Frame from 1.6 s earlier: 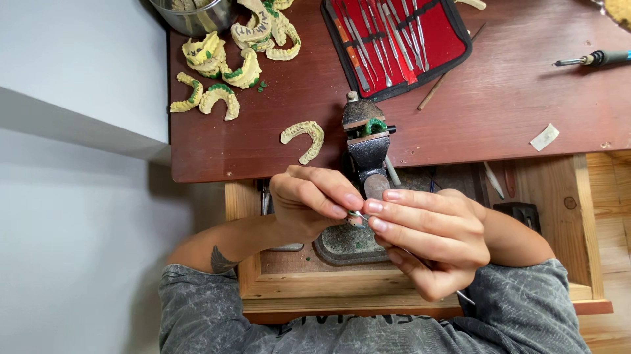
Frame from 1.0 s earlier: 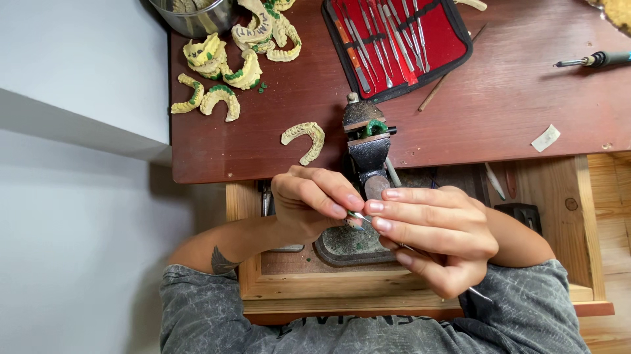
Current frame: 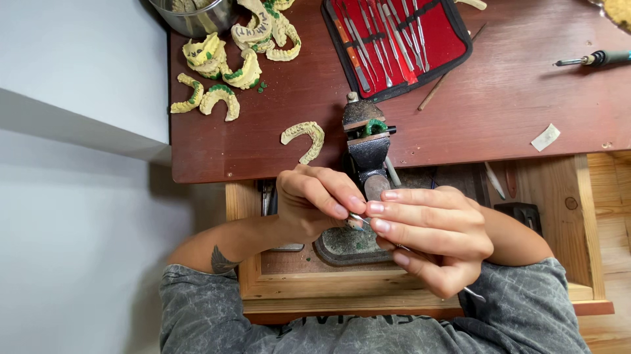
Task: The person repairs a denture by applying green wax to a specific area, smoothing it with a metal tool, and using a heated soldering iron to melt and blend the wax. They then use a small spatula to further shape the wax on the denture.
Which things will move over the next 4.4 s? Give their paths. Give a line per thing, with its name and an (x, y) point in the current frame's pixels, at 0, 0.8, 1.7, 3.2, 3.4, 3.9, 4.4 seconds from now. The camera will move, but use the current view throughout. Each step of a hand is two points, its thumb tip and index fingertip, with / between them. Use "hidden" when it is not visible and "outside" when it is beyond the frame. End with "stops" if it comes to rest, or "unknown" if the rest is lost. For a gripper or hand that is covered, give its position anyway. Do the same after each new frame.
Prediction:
small green wax tooth cap: (351, 213) (348, 209) (350, 202) (351, 203) (361, 187) hidden hidden
double-ended metal wax carver: (416, 255) (428, 242) (426, 243) (468, 169) (526, 80) (387, 26) hidden
left hand: (349, 225)/(342, 217) (349, 226)/(338, 205) (350, 213)/(344, 202) (349, 209)/(346, 204) (358, 195)/(355, 184) (372, 202)/(377, 194) (372, 199)/(374, 191)
right hand: (402, 252)/(382, 228) (405, 245)/(386, 214) (384, 232)/(397, 239) (421, 184)/(444, 169) (429, 60)/(451, 64) (385, 6)/(381, 4) outside

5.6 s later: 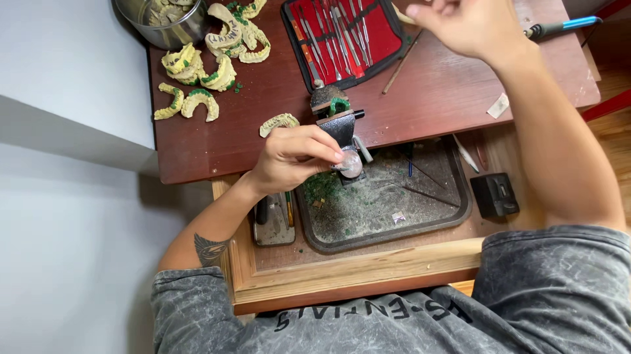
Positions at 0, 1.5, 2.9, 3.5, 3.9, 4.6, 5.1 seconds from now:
small green wax tooth cap: hidden hidden hidden (349, 146) (347, 157) (342, 180) (340, 187)
cream plaster dental arch cast: (280, 122) (280, 122) (283, 128) (292, 151) (313, 157) (325, 178) (326, 178)
left hand: (338, 167)/(339, 161) (298, 144)/(288, 126) (288, 150)/(269, 120) (294, 151)/(280, 145) (306, 180)/(329, 125) (316, 207)/(323, 174) (317, 196)/(324, 174)
right hand: (412, 26)/(433, 40) (342, 160)/(341, 142) (354, 129)/(355, 126) (349, 153)/(356, 153) (346, 168)/(349, 171) (354, 191)/(342, 192) (364, 194)/(345, 189)

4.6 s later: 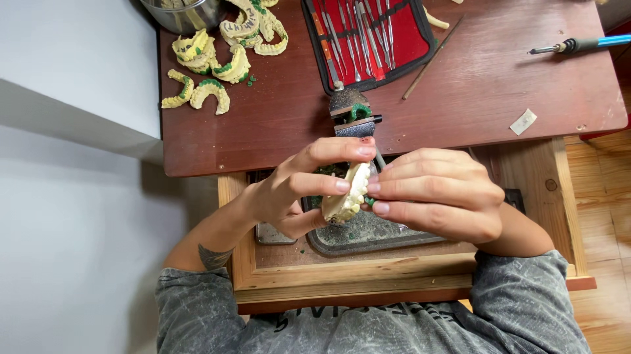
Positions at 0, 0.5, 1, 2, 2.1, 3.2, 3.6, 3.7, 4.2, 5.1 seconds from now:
small green wax tooth cap: (370, 201) (366, 207) (364, 208) (365, 207) (365, 200) (360, 161) (344, 168) (340, 157) (346, 142) (338, 131)
cream plaster dental arch cast: (349, 194) (349, 194) (349, 195) (363, 188) (357, 193) (353, 187) (339, 194) (334, 183) (325, 156) (317, 143)
blue soldering iron: (586, 44) (586, 44) (586, 44) (586, 44) (586, 44) (586, 44) (586, 44) (586, 44) (577, 47) (477, 43)
left hand: (337, 225)/(348, 191) (337, 211)/(350, 191) (340, 209)/(350, 195) (339, 205)/(354, 190) (340, 212)/(352, 185) (329, 198)/(342, 150) (346, 193)/(339, 165) (340, 182)/(334, 154) (336, 159)/(338, 123) (326, 146)/(332, 117)
right hand: (382, 215)/(369, 214) (392, 217)/(371, 209) (393, 214)/(370, 209) (371, 210)/(380, 173) (370, 203)/(377, 171) (376, 181)/(371, 158) (358, 182)/(359, 168) (379, 149)/(380, 144) (581, 27)/(582, 61) (469, 55)/(464, 39)

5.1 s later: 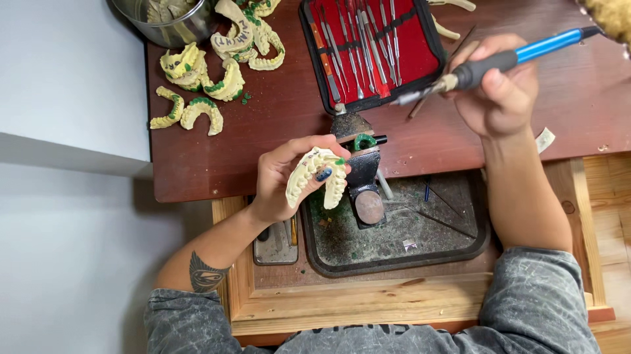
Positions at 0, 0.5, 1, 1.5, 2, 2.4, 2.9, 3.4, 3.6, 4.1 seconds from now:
cream plaster dental arch cast: (317, 174) (324, 185) (326, 186) (326, 185) (326, 186) stops
blue soldering iron: (498, 64) (482, 91) (482, 92) (483, 93) (483, 93) (484, 100) (447, 146) (441, 153) stops
left hand: (327, 178)/(333, 144) (331, 182)/(330, 156) (329, 186)/(328, 158) (331, 186)/(329, 158) (331, 187)/(328, 158) (333, 191)/(324, 162) stops
right hand: (486, 74)/(480, 55) (460, 107)/(461, 89) (460, 109)/(461, 91) (461, 109)/(463, 91) (461, 110)/(463, 92) (461, 127)/(470, 97) (421, 168)/(435, 143) (413, 173)/(428, 149) stops

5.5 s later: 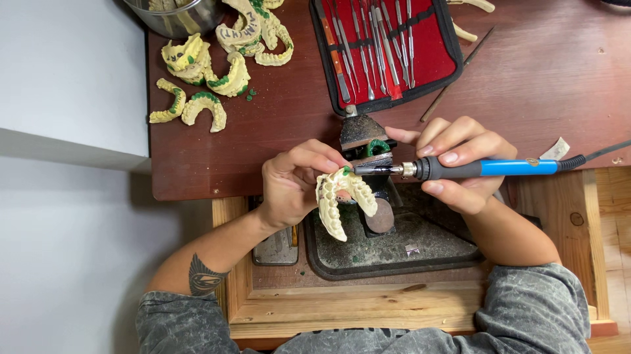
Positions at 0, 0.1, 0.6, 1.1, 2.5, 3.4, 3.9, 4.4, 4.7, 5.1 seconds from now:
cream plaster dental arch cast: (341, 195) (341, 194) (341, 194) (340, 194) (325, 182) (329, 188) stops
blue soldering iron: (465, 168) (465, 168) (463, 169) (463, 169) (498, 119) (499, 135) (471, 166) stops
left hand: (345, 200)/(334, 171) (346, 200)/(335, 171) (345, 200)/(334, 171) (346, 200)/(334, 171) (340, 189)/(342, 153) (342, 190)/(339, 162) stops
right hand: (430, 184)/(448, 164) (431, 183)/(449, 164) (427, 184)/(447, 165) (428, 183)/(447, 164) (468, 132)/(478, 112) (470, 150)/(481, 128) (440, 181)/(456, 159) stops

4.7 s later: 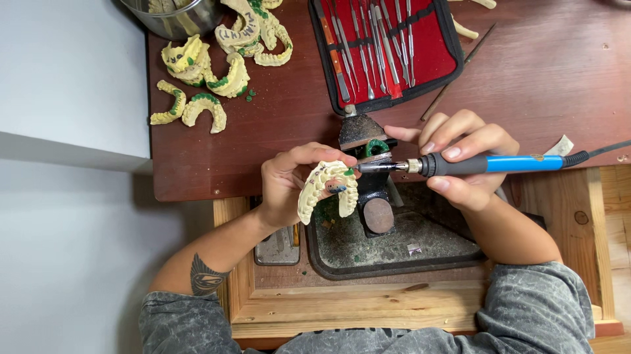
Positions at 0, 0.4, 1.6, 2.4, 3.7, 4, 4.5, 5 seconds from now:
small green wax tooth cap: (349, 172) (349, 172) (349, 172) (350, 172) (351, 175) (352, 175) (357, 189) (357, 190)
cream plaster dental arch cast: (327, 186) (327, 186) (327, 185) (327, 185) (324, 184) (324, 184) (332, 197) (331, 199)
left hand: (337, 188)/(335, 160) (338, 188)/(336, 160) (337, 190)/(337, 160) (335, 192)/(336, 160) (336, 192)/(340, 157) (335, 191)/(340, 159) (339, 196)/(340, 183) (341, 198)/(343, 186)
right hand: (435, 180)/(451, 158) (437, 180)/(454, 158) (436, 181)/(453, 160) (437, 181)/(453, 160) (440, 181)/(453, 160) (440, 181)/(452, 160) (450, 184)/(458, 161) (444, 189)/(455, 165)

